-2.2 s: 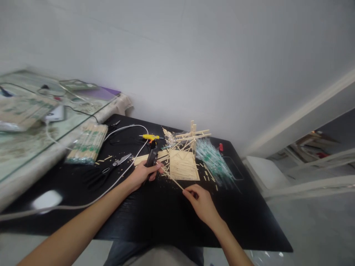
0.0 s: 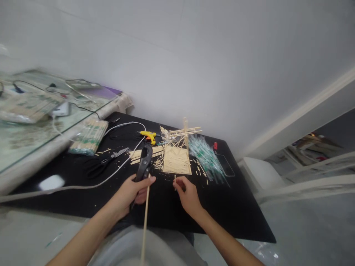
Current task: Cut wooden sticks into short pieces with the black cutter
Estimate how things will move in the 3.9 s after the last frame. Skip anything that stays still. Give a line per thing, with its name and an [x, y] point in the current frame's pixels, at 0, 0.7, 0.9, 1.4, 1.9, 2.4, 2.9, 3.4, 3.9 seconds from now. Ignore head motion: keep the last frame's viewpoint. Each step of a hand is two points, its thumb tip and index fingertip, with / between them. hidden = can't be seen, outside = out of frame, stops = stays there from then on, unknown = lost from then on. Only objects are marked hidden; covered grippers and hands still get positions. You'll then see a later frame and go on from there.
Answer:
black cutter: [144, 167] [192, 157] [188, 161] [185, 168] [183, 168] [179, 165] [168, 166] stops
long wooden stick: [146, 220] [178, 172] hidden hidden hidden hidden hidden [176, 170] [175, 170]
left hand: [156, 176]/[146, 184] [179, 163]/[184, 161] [174, 168]/[182, 163] [174, 176]/[182, 169] [173, 172]/[180, 166] [179, 172]/[177, 171] [177, 179]/[170, 176] stops
right hand: [175, 182]/[174, 182] [174, 177]/[173, 174] [172, 177]/[170, 175] [174, 179]/[171, 180] stops

